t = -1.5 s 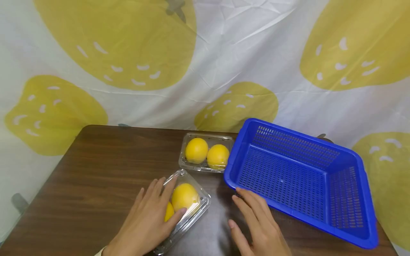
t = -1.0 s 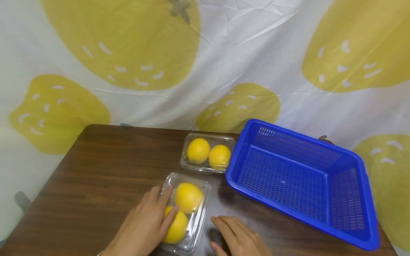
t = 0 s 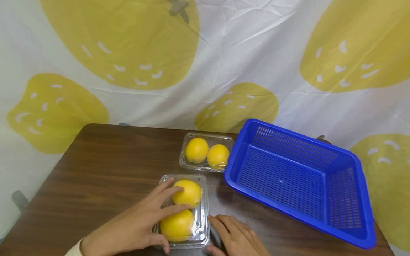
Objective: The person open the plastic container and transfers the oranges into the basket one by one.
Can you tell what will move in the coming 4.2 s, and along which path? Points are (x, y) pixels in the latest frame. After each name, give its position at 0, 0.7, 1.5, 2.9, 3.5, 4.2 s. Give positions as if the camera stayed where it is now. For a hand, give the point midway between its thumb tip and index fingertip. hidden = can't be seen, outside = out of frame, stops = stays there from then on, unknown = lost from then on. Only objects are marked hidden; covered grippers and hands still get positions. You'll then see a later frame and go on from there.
clear plastic clamshell container: (184, 211) (183, 211) (188, 211) (190, 204) stops
orange: (186, 193) (183, 193) (179, 197) stops
left hand: (186, 221) (181, 226) (194, 219) (205, 209) (220, 209) (221, 210)
right hand: (209, 224) (211, 221) (220, 212) (222, 213) (220, 219) (220, 218)

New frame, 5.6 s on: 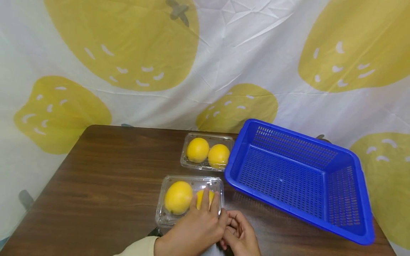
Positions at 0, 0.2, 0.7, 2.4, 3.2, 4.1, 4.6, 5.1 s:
left hand: (221, 209) (221, 209) (222, 207) (185, 213) (176, 213) stops

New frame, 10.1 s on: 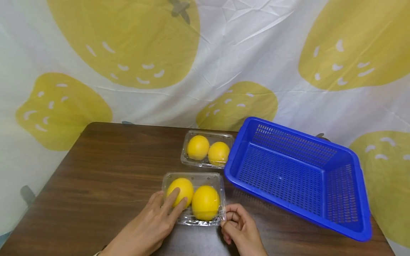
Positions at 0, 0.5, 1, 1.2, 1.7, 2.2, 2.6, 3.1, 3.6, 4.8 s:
clear plastic clamshell container: (193, 199) (193, 199) (194, 198) (195, 197) (194, 197) (193, 196) (192, 193) stops
left hand: (179, 203) (178, 204) (178, 201) (178, 195) (172, 177) (165, 168) (166, 160) (166, 160) (166, 180) (169, 199)

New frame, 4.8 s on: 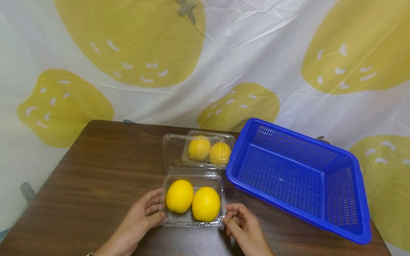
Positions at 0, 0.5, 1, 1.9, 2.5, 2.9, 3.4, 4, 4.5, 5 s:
orange: (179, 196) (179, 196) (179, 196) (179, 196) (179, 196) (179, 195) (180, 194) (186, 190) (195, 191) (206, 188)
right hand: (225, 209) (225, 203) (210, 200) (192, 193) (188, 194) (184, 194) (184, 192) (191, 188) (200, 190) (210, 188)

